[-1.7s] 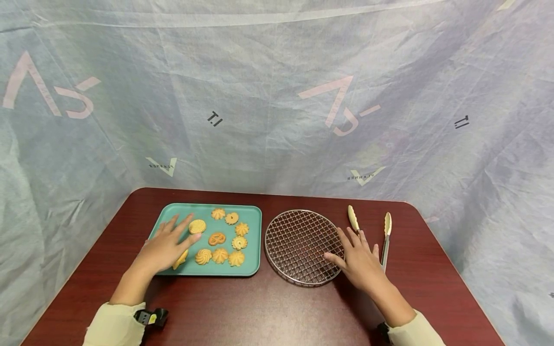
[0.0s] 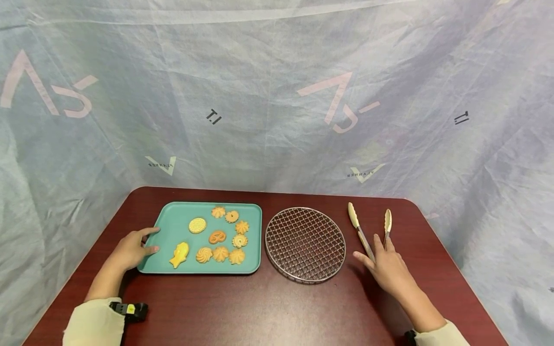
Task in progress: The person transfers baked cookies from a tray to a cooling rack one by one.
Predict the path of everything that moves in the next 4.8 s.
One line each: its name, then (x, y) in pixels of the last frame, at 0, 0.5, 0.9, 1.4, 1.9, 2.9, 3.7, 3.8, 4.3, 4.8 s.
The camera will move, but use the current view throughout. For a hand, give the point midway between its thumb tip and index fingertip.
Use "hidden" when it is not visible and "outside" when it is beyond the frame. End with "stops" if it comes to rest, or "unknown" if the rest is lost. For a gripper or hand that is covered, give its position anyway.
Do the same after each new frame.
metal tongs with cream tips: (374, 238) (374, 238) (374, 239) (374, 240) (376, 238) (379, 237) (379, 233) (378, 232) (370, 231) (358, 231)
right hand: (367, 244) (377, 243) (376, 255) (380, 254) (384, 254) (383, 248) (386, 237) (386, 236) (377, 236) (365, 236)

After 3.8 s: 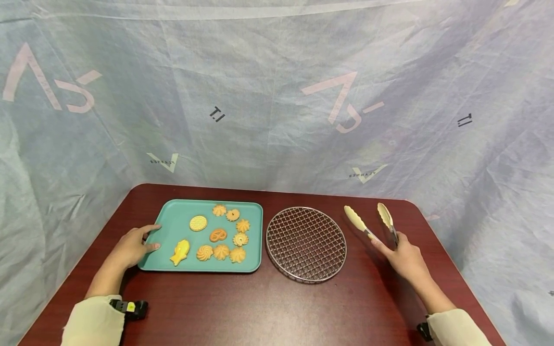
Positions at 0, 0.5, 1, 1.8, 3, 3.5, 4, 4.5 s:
metal tongs with cream tips: (380, 233) (373, 231) (361, 232) (342, 234) (307, 237) (294, 239) (282, 241) (273, 243)
right hand: (387, 237) (378, 237) (366, 237) (348, 239) (315, 240) (301, 242) (290, 244) (280, 246)

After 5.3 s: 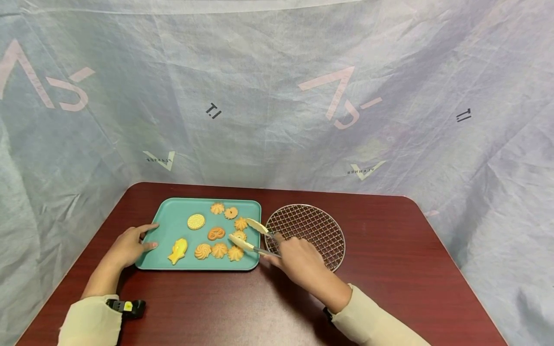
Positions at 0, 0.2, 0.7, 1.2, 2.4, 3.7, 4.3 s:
metal tongs with cream tips: (265, 242) (264, 242) (263, 246) (262, 248) (266, 244) (286, 239) (295, 237)
round ridged cookie with center hole: (239, 236) (239, 236) (239, 236) (240, 235) (245, 229) (263, 222) (273, 221)
right hand: (270, 249) (268, 247) (271, 253) (270, 257) (274, 251) (293, 247) (302, 243)

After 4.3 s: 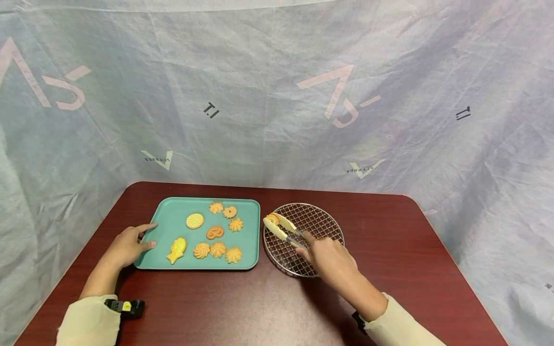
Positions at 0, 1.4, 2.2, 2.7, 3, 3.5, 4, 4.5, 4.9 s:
metal tongs with cream tips: (293, 236) (307, 238) (309, 237) (308, 237) (307, 237) (304, 235) (300, 233) (294, 233) (289, 232)
round ridged cookie with center hole: (272, 220) (286, 223) stops
right hand: (301, 243) (314, 245) (316, 243) (315, 241) (316, 240) (313, 240) (309, 237) (303, 236) (299, 236)

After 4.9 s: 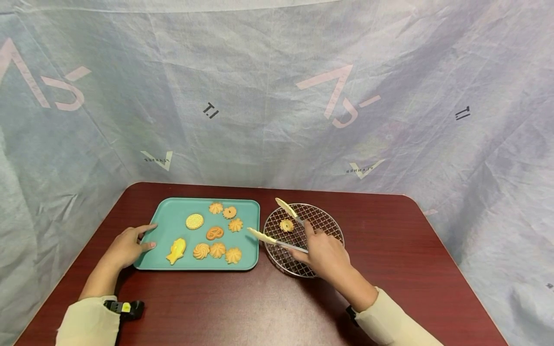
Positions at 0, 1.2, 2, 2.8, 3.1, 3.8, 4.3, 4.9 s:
metal tongs with cream tips: (289, 233) (276, 234) (267, 233) (261, 234) (260, 234) (260, 235) (260, 235) (264, 233)
right hand: (299, 236) (284, 236) (273, 235) (268, 236) (266, 239) (267, 241) (268, 240) (271, 238)

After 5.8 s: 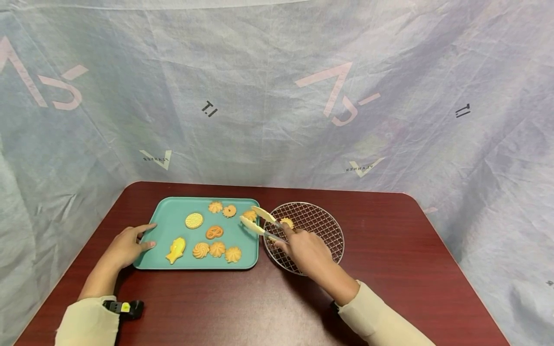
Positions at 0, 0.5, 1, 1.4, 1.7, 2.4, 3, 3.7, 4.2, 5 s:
metal tongs with cream tips: (273, 230) (279, 228) (287, 228) (294, 227) (300, 226) (313, 227) (322, 230) stops
golden star-shaped swirl cookie: (250, 216) (257, 215) (265, 213) (272, 212) (277, 210) (292, 211) (300, 215) stops
right hand: (280, 234) (287, 232) (295, 233) (302, 232) (308, 231) (322, 233) (330, 235) stops

